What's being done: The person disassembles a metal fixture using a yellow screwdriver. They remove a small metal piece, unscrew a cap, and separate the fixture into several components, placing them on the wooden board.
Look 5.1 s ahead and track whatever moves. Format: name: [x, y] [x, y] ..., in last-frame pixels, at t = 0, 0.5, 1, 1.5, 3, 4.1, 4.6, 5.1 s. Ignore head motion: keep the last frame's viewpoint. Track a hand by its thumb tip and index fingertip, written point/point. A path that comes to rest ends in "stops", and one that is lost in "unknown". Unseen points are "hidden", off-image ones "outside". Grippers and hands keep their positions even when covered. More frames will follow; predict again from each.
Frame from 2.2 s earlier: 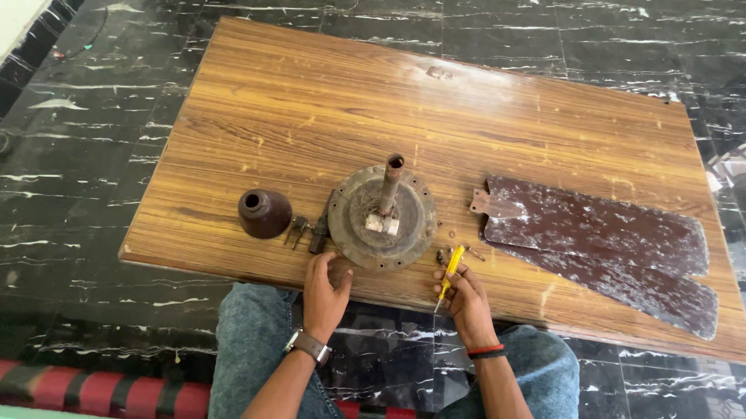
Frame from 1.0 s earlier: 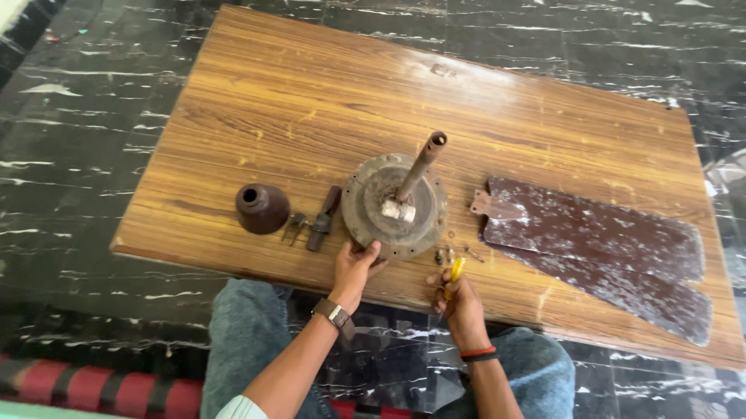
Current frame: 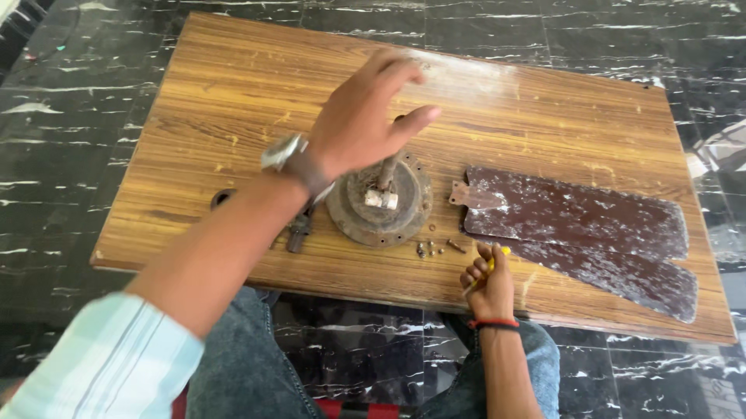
yellow screwdriver: [490, 265] [487, 248] [339, 275] [313, 237] [469, 281] [536, 289] [541, 288] [556, 298]
dark brown cone-shaped cap: [224, 200] [224, 200] [204, 207] [182, 211] [415, 256] [521, 270] [519, 273] [520, 285]
long dark metal bracket: [300, 228] [300, 228] [300, 228] [297, 218] [469, 256] stops
left hand: [434, 114]/[418, 86] [248, 183]/[217, 161] [228, 209]/[205, 193] [193, 235]/[173, 214] [406, 269]/[417, 247] [468, 285]/[471, 242] [282, 234]/[263, 216] [276, 240]/[263, 234]
right hand: [496, 244]/[481, 248] [477, 241]/[467, 247] [320, 278]/[337, 267] [297, 243]/[320, 243] [451, 269]/[455, 281] [498, 278]/[551, 267] [506, 284]/[552, 278] [520, 290]/[559, 298]

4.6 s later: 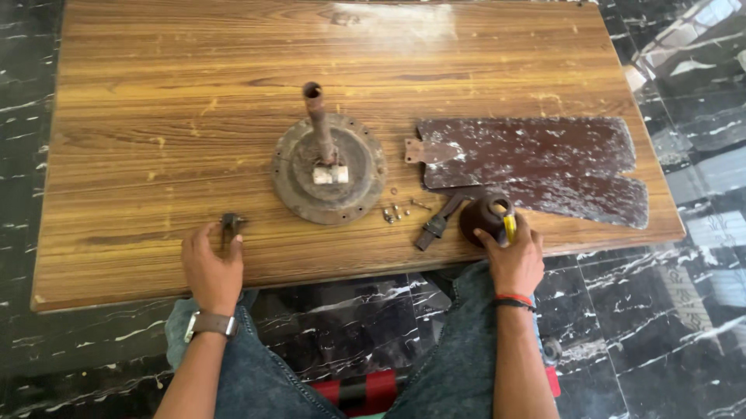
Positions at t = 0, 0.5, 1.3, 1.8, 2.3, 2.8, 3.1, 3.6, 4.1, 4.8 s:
yellow screwdriver: [509, 228] [524, 234] [472, 249] [460, 228] [430, 205] [430, 206] [429, 205] [437, 200] [421, 203] [417, 200]
small forked metal clamp with bolt: [230, 228] [229, 237] [397, 251] [384, 247] stops
worn brown fan blade: [522, 150] [522, 150] [522, 150] [522, 150] [522, 150] [522, 150] [506, 141] [505, 138] [478, 134] [474, 132]
left hand: [240, 238]/[214, 224] [237, 244]/[221, 242] [383, 259]/[382, 244] [340, 163]/[289, 116] [345, 64]/[338, 105] [349, 57]/[341, 103] [355, 63]/[340, 107] [356, 66]/[342, 104] [367, 74]/[352, 110] [378, 82]/[360, 116]
right hand: [476, 232]/[518, 216] [491, 234]/[527, 232] [457, 235]/[463, 232] [443, 219]/[438, 225] [426, 187]/[411, 191] [429, 185]/[410, 194] [432, 183]/[412, 189] [422, 183]/[427, 180] [405, 189]/[415, 186] [400, 190]/[399, 191]

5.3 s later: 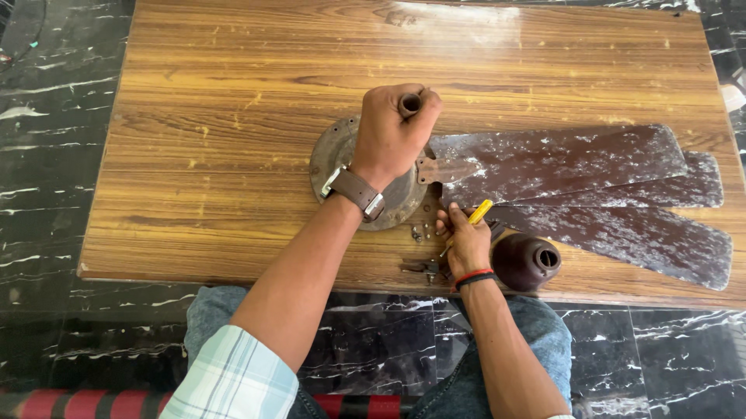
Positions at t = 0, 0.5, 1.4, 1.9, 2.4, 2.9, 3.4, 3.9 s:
yellow screwdriver: [472, 220] [474, 219] [472, 225] [463, 220] [441, 233] [468, 185] [435, 184] [424, 189]
right hand: [454, 204]/[457, 207] [455, 204]/[458, 208] [463, 209]/[452, 213] [455, 223]/[463, 217] [440, 237]/[447, 227] [443, 187]/[442, 189] [431, 186]/[432, 172] [430, 197]/[422, 178]

